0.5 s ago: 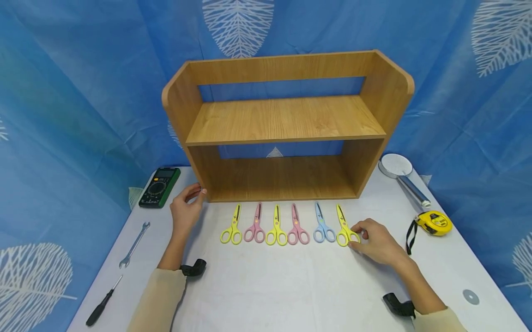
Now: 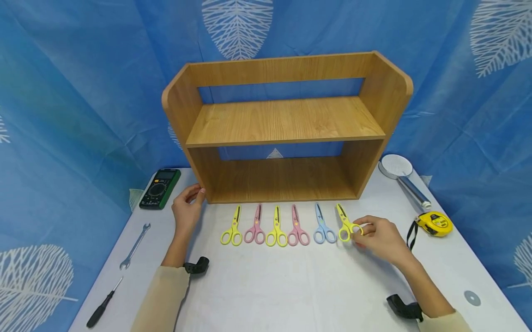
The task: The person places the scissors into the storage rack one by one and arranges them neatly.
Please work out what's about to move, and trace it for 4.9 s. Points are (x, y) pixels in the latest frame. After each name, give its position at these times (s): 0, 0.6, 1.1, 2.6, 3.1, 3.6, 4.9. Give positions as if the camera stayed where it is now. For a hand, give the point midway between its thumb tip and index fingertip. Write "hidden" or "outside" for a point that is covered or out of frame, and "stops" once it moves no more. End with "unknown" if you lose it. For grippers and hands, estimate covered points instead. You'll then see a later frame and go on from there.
yellow craft scissors: (346, 223) (301, 160) (243, 118) (212, 126) stops
light blue craft scissors: (322, 226) (322, 226) (322, 226) (322, 226) (322, 226) (322, 226) (319, 215)
right hand: (355, 231) (312, 170) (248, 122) (244, 138) (302, 181) (330, 224) (329, 225)

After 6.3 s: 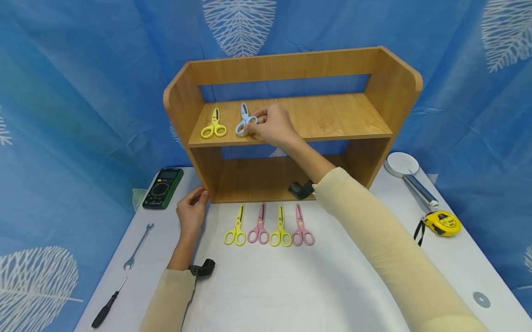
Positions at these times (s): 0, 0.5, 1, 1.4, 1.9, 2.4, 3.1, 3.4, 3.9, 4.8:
pink craft scissors: (301, 228) (301, 228) (301, 228) (301, 228) (301, 228) (302, 229) (301, 212) (301, 171) (281, 117) (267, 122)
right hand: (248, 122) (246, 128) (285, 142) (314, 191) (310, 227) (307, 239) (309, 220) (310, 181) (288, 120) (273, 125)

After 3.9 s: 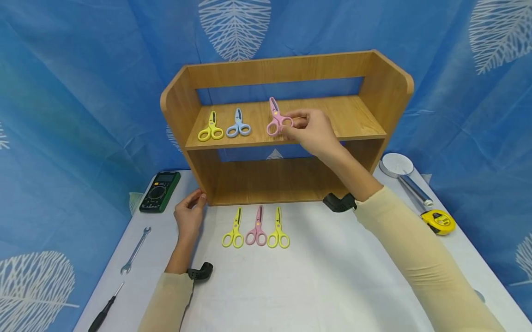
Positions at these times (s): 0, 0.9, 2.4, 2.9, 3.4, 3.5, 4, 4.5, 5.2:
pink craft scissors: (277, 119) (263, 124) stops
yellow craft scissors: (278, 231) (278, 231) (278, 231) (279, 230) (283, 228) (286, 227) (310, 159) (294, 115) (289, 121)
right hand: (284, 122) (269, 127) (291, 230) (285, 243) (291, 236) (293, 234) (319, 170) (303, 118) (297, 125)

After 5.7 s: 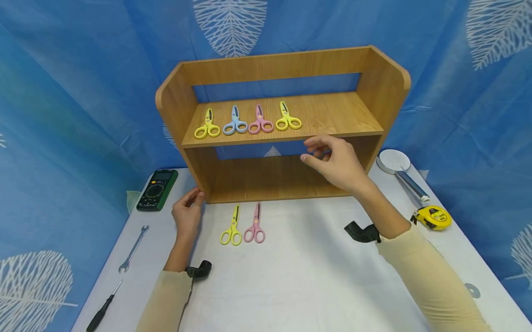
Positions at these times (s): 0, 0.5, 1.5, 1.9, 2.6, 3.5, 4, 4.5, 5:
pink craft scissors: (256, 226) (256, 226) (257, 225) (270, 219) (324, 135) (316, 115) stops
right hand: (305, 152) (283, 212) (263, 236) (278, 226) (335, 145) (325, 118) (319, 152) (264, 213) (241, 235)

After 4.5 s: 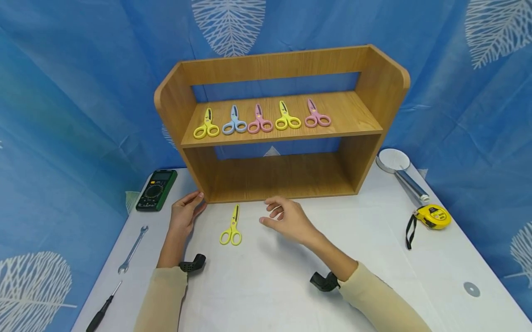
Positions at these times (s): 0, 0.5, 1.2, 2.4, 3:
yellow craft scissors: (234, 227) (234, 227) (233, 227) (324, 141) (346, 109)
right hand: (263, 213) (240, 235) (237, 240) (338, 149) (359, 107)

